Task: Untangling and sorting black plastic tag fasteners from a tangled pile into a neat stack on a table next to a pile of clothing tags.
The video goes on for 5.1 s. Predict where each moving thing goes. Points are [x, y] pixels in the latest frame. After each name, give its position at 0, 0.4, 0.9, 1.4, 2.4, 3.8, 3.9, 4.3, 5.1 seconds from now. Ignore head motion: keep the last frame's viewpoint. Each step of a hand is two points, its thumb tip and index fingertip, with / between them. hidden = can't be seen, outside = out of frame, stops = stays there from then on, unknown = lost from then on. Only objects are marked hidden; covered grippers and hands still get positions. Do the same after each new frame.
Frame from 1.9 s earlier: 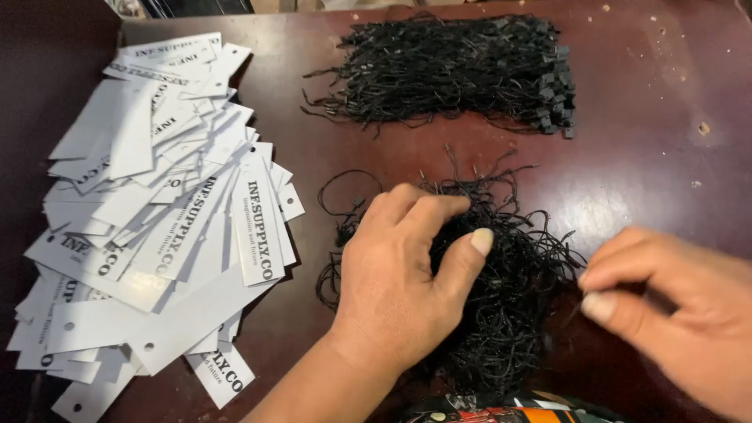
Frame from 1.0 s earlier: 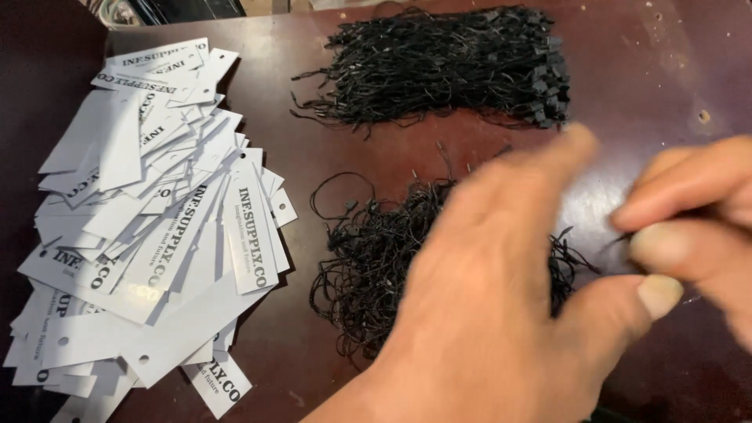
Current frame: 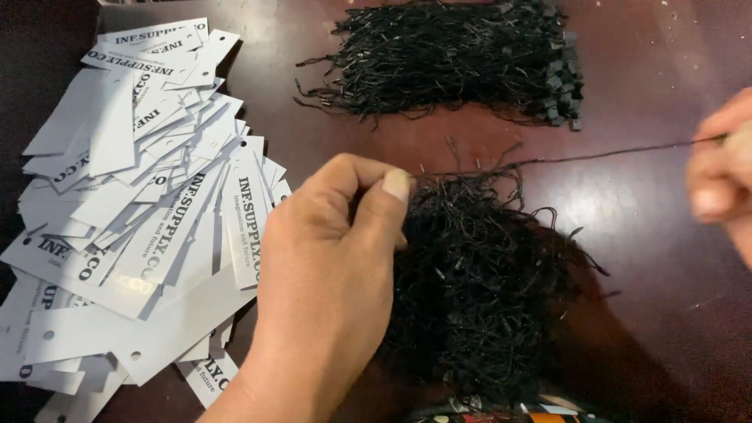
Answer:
black string tag fastener: [570, 160] [567, 178] [525, 229] [627, 165] [515, 212] [467, 79] [466, 81] [469, 82] [551, 62]
left hand: [411, 184]/[408, 190] [463, 234]/[467, 249] [517, 253]/[505, 209] [539, 246]/[486, 128] [487, 239]/[493, 226] [343, 83]/[343, 89] [346, 85]/[343, 93] [345, 93]/[345, 98] [525, 93]/[519, 84]

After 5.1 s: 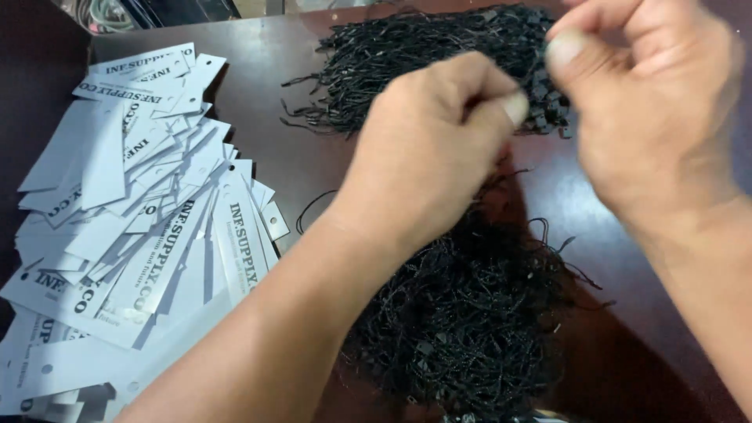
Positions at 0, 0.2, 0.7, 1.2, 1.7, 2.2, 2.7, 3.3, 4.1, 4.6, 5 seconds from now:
black string tag fastener: [535, 73] [476, 61] [531, 64] [505, 41] [461, 77] [462, 61] hidden hidden hidden hidden hidden
black string tag fastener: hidden hidden hidden hidden hidden hidden hidden [536, 255] [575, 232] [571, 233] [563, 236]
left hand: [508, 107]/[503, 97] [361, 82]/[356, 100] [497, 98]/[495, 84] [408, 67]/[424, 93] [348, 89]/[351, 97] [339, 84]/[339, 73] [468, 235]/[456, 238] [466, 230]/[458, 228] [483, 235]/[478, 208] [500, 244]/[493, 229] [508, 246]/[511, 223]
right hand: [557, 40]/[562, 38] [593, 40]/[600, 32] [555, 23]/[561, 10] [598, 25]/[605, 32] [571, 59]/[576, 55] [594, 60]/[582, 39] [558, 275]/[551, 270] [553, 265]/[536, 248] [604, 223]/[598, 211] [602, 238]/[582, 209] [597, 241]/[563, 218]

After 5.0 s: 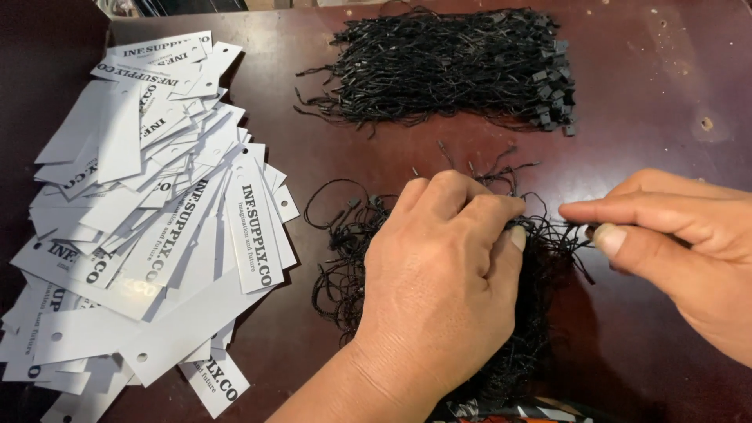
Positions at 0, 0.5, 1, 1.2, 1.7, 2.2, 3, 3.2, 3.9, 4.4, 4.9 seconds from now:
black string tag fastener: [564, 228] [563, 222] [559, 222] [574, 227] [555, 238] [563, 157] [458, 81] [456, 83] [458, 83] hidden hidden
left hand: [513, 229]/[517, 208] [539, 231]/[542, 202] [502, 218]/[495, 243] [481, 236]/[474, 163] [563, 270]/[562, 200] [415, 194]/[422, 221] [341, 90]/[342, 94] [343, 92]/[347, 93] [345, 99]/[351, 101] [339, 85]/[338, 81] [408, 204]/[406, 190]
right hand: [597, 232]/[564, 211] [580, 226]/[586, 206] [583, 219]/[571, 191] [578, 233]/[576, 205] [572, 246]/[570, 214] [692, 142]/[682, 119] [574, 69]/[579, 63] [567, 69]/[571, 60] [564, 74]/[565, 65] [594, 73]/[585, 52] [539, 272]/[540, 247]

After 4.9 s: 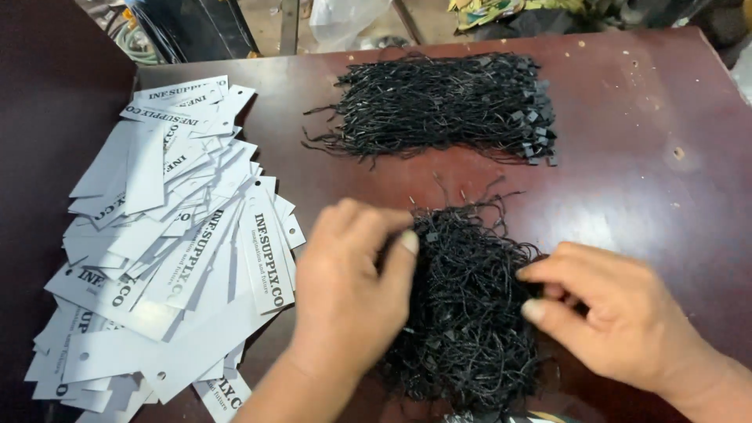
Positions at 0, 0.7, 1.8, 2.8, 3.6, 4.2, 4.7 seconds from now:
black string tag fastener: hidden [531, 297] [572, 221] hidden [556, 226] [555, 251] [455, 204]
left hand: [406, 236]/[405, 223] [422, 263]/[418, 250] [451, 255]/[468, 280] [479, 261]/[475, 256] [505, 256]/[509, 282] [584, 270]/[578, 241] [349, 186]/[362, 210]
right hand: [530, 297]/[530, 273] [540, 304]/[540, 293] [675, 175]/[673, 180] unknown

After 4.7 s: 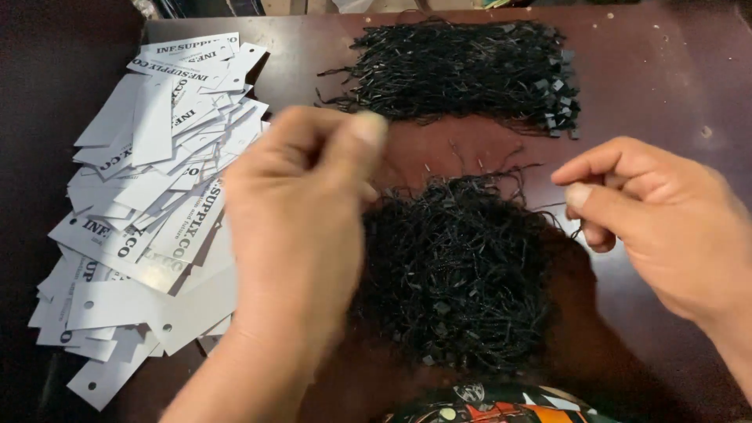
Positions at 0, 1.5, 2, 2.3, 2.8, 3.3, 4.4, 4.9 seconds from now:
black string tag fastener: [476, 159] [570, 174] [576, 128] [520, 116] [496, 144] [489, 97] [466, 77] [466, 77]
left hand: [369, 127]/[382, 153] [522, 212]/[513, 242] [459, 218]/[460, 238] [423, 153]/[439, 150] [414, 159]/[428, 180] [379, 94]/[372, 121] [358, 84]/[353, 97] [359, 86]/[359, 98]
right hand: [572, 193]/[558, 186] [630, 116]/[631, 101] [688, 46]/[686, 33] [617, 92]/[617, 78] [578, 118]/[586, 104] [590, 86]/[601, 89] [559, 73]/[565, 70] [563, 71]/[567, 68]

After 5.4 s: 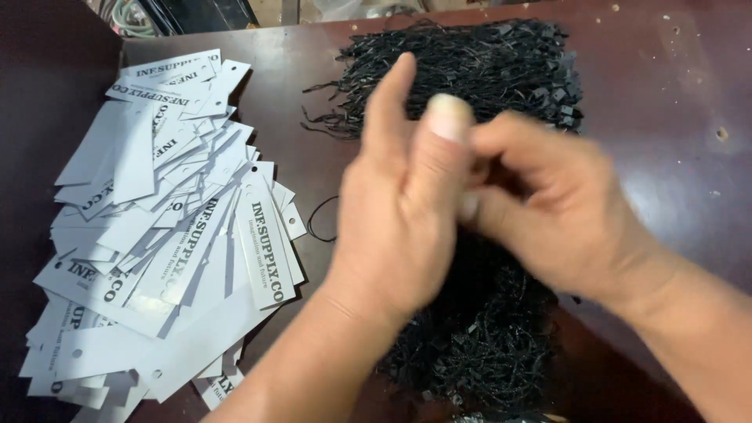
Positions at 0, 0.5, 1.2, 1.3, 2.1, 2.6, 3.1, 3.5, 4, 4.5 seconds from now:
black string tag fastener: [472, 176] [519, 119] [466, 106] [465, 99] [463, 89] hidden hidden hidden hidden hidden
left hand: [443, 109]/[408, 60] [465, 168]/[479, 171] [337, 114]/[343, 127] [332, 105]/[339, 117] [341, 98]/[343, 114] [448, 203]/[442, 196] [465, 241]/[447, 246] [464, 240]/[448, 242] [462, 240]/[448, 239] [463, 238]/[441, 262]
right hand: [464, 185]/[447, 140] [557, 74]/[573, 63] [592, 90]/[604, 89] [588, 89]/[597, 84] [577, 76]/[580, 75] [568, 215]/[563, 213] [532, 288]/[537, 285] [539, 309]/[545, 294] [550, 302]/[547, 296] [557, 305]/[559, 306]

